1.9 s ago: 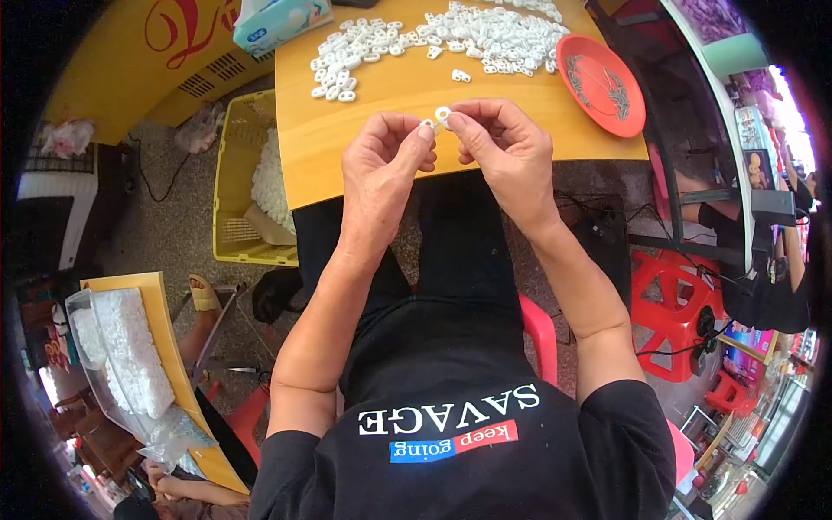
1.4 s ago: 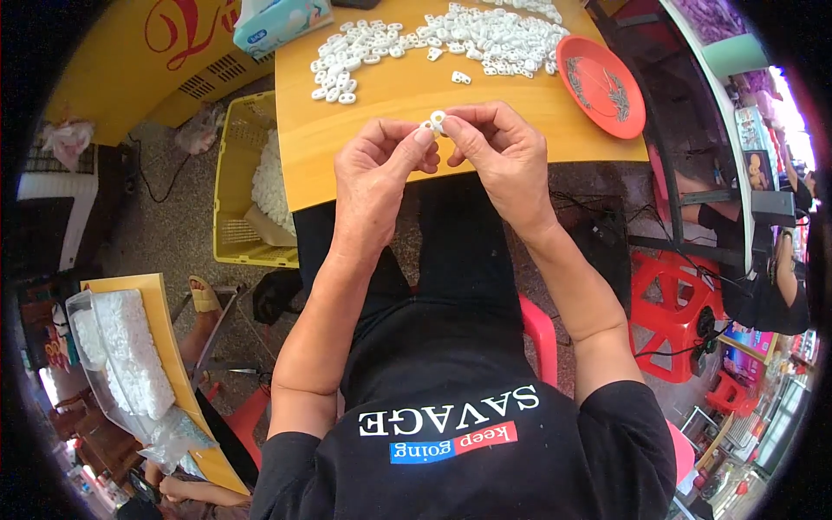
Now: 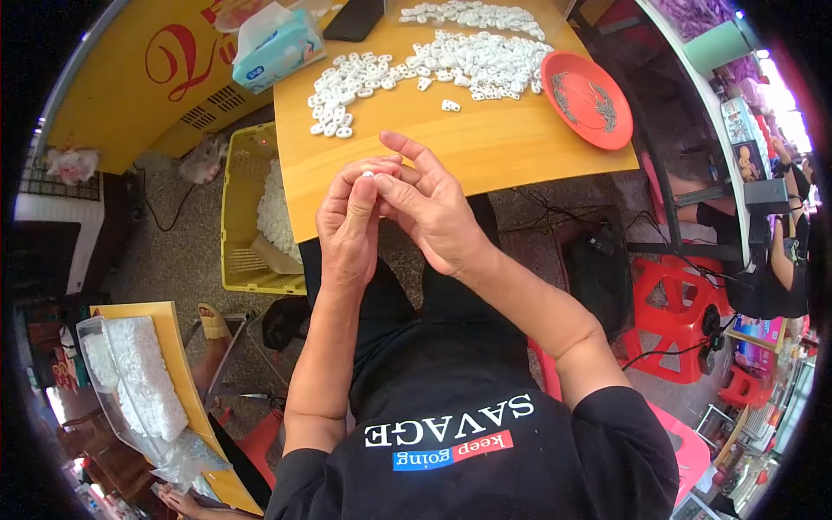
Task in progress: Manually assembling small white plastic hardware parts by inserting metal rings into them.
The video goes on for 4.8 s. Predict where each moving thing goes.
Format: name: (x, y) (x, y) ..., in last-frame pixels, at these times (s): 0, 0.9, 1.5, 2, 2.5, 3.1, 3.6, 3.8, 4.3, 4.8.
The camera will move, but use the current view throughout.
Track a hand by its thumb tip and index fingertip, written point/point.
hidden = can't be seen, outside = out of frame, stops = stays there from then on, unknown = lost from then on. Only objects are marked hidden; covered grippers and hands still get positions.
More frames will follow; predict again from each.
small white plastic insert: hidden hidden (436, 144) (460, 153) (475, 153) (451, 150) (444, 153) stops
left hand: (362, 180)/(382, 172) (350, 165)/(352, 147) (433, 147)/(433, 145) (459, 158)/(457, 155) (468, 166)/(470, 154) (447, 151)/(448, 148) (443, 158)/(443, 152) (444, 161)/(444, 157) (442, 155)/(444, 153) (439, 162)/(442, 161)
right hand: (384, 177)/(383, 138) (458, 109)/(461, 109) (450, 151)/(451, 150) (474, 158)/(475, 159) (486, 151)/(480, 164) (598, 116)/(600, 115) (604, 120)/(606, 116) (600, 118)/(602, 114) (596, 91)/(587, 84) (468, 145)/(458, 146)

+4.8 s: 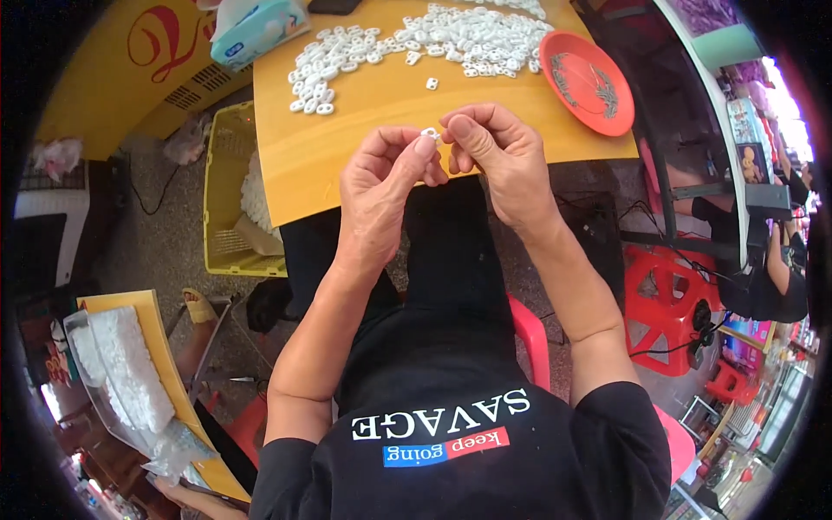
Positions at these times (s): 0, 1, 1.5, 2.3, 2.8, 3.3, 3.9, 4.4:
small white plastic insert: (430, 134) (425, 137) (432, 145) (424, 136) (397, 131) (394, 128) (413, 131) (402, 130)
white oval plastic shell: hidden hidden hidden hidden hidden (448, 60) (430, 108) (434, 119)
left hand: (425, 141)/(429, 140) (421, 142)/(424, 146) (431, 151)/(429, 154) (427, 142)/(423, 147) (394, 137)/(396, 139) (394, 134)/(395, 135) (411, 141)/(411, 129) (395, 137)/(400, 127)
right hand: (458, 123)/(447, 124) (435, 135)/(442, 137) (445, 143)/(457, 140) (429, 134)/(437, 142) (465, 54)/(467, 52) (454, 66)/(455, 60) (447, 111)/(431, 95) (453, 112)/(443, 112)

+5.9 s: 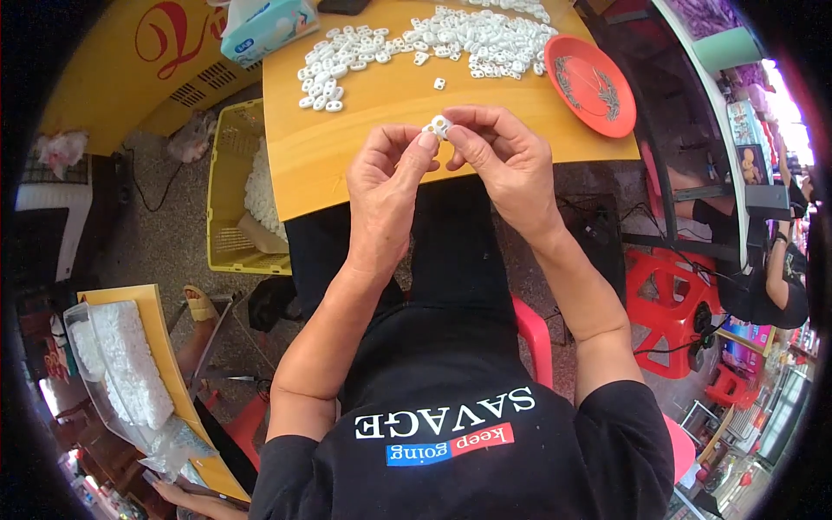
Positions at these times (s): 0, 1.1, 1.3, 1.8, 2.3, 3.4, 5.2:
white oval plastic shell: (441, 125) (384, 160) (372, 156) hidden hidden hidden hidden
small white plastic insert: (439, 83) (439, 83) (439, 83) (439, 83) hidden (445, 128) (437, 142)
left hand: (427, 136)/(429, 136) (389, 167)/(405, 154) (370, 162)/(377, 147) (241, 177)/(215, 164) (375, 140)/(369, 117) (435, 133)/(437, 129) (431, 144)/(432, 141)
right hand: (456, 131)/(449, 117) (408, 165)/(407, 106) (400, 154)/(388, 112) (452, 81)/(448, 75) (435, 84)/(432, 78) (601, 78)/(600, 73) (453, 129)/(443, 130)

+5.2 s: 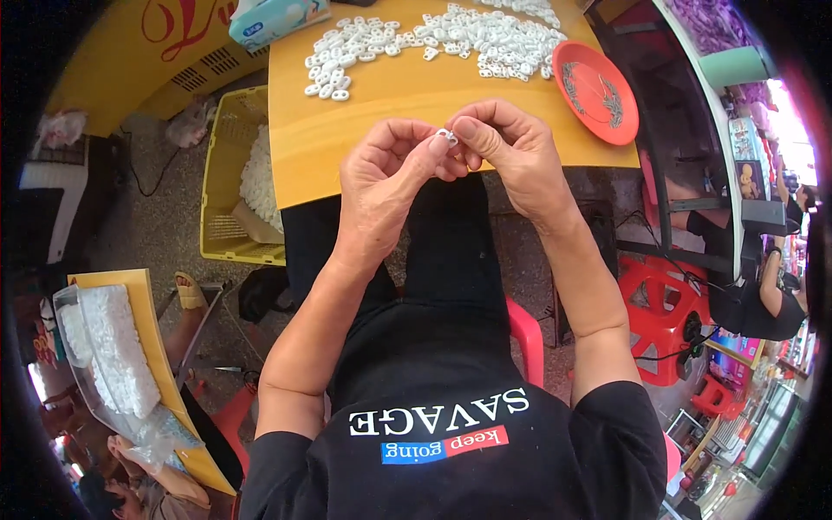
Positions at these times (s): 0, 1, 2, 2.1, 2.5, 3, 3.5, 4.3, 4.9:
small white plastic insert: (446, 136) (434, 139) (415, 126) (406, 121) (396, 123) (397, 122) (398, 121) (412, 113) (411, 112)
white oval plastic shell: hidden hidden hidden hidden hidden hidden (438, 52) (430, 99) (421, 105)
left hand: (439, 138)/(440, 136) (430, 140)/(431, 139) (414, 129)/(414, 128) (402, 124)/(403, 123) (393, 124)/(394, 123) unknown
right hand: (462, 124)/(451, 126) (449, 135)/(454, 131) (429, 118)/(433, 123) (444, 85)/(446, 85) (472, 55)/(475, 53) (463, 51)/(467, 48) (446, 53)/(444, 43) (447, 98)/(436, 92) (439, 106)/(431, 98)

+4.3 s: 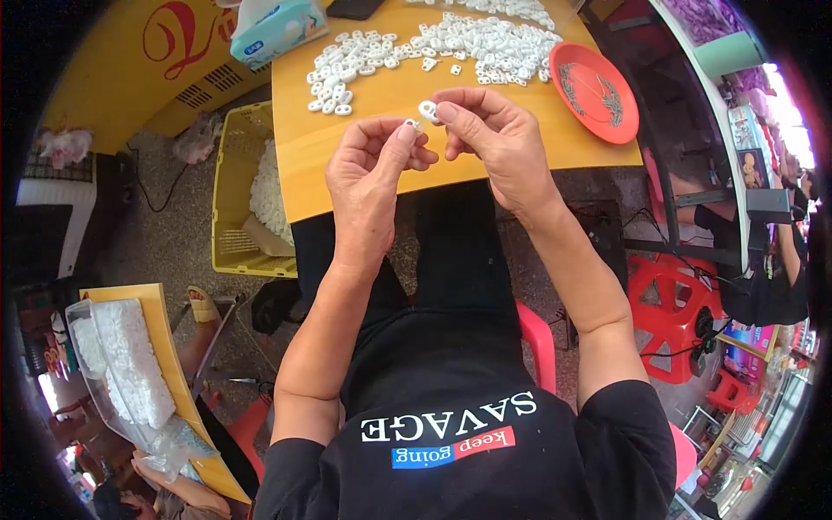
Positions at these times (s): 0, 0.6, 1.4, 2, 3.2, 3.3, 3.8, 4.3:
white oval plastic shell: (429, 110) (420, 117) (416, 124) (374, 150) hidden hidden hidden hidden
small white plastic insert: (455, 69) (455, 69) (455, 69) (455, 69) (442, 70) (445, 74) (463, 131) (431, 127)
left hand: (407, 128)/(409, 125) (408, 128)/(408, 126) (406, 137)/(409, 134) (373, 157)/(395, 139) (378, 134)/(381, 117) (402, 128)/(405, 112) (443, 140)/(448, 127) (417, 134)/(419, 127)
right hand: (445, 109)/(435, 103) (438, 117)/(430, 109) (431, 126)/(425, 119) (397, 152)/(401, 99) (450, 71)/(453, 69) (450, 75)/(451, 85) (473, 122)/(465, 138) (614, 108)/(614, 104)

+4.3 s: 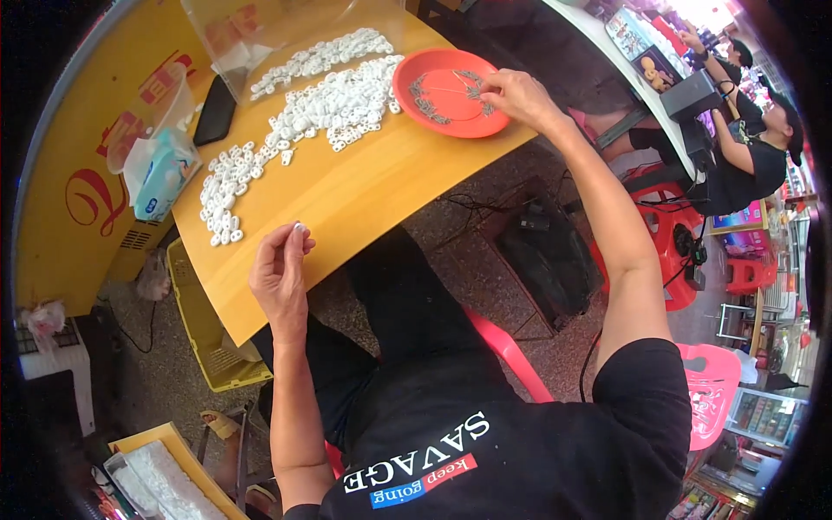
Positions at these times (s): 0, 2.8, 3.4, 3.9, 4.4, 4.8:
small white plastic insert: (300, 226) (290, 239) stops
right hand: (485, 94)/(484, 89) (474, 87)/(465, 86) (474, 87)/(463, 84) (466, 86)/(467, 85) (468, 83)/(468, 82) (457, 85)/(455, 88)

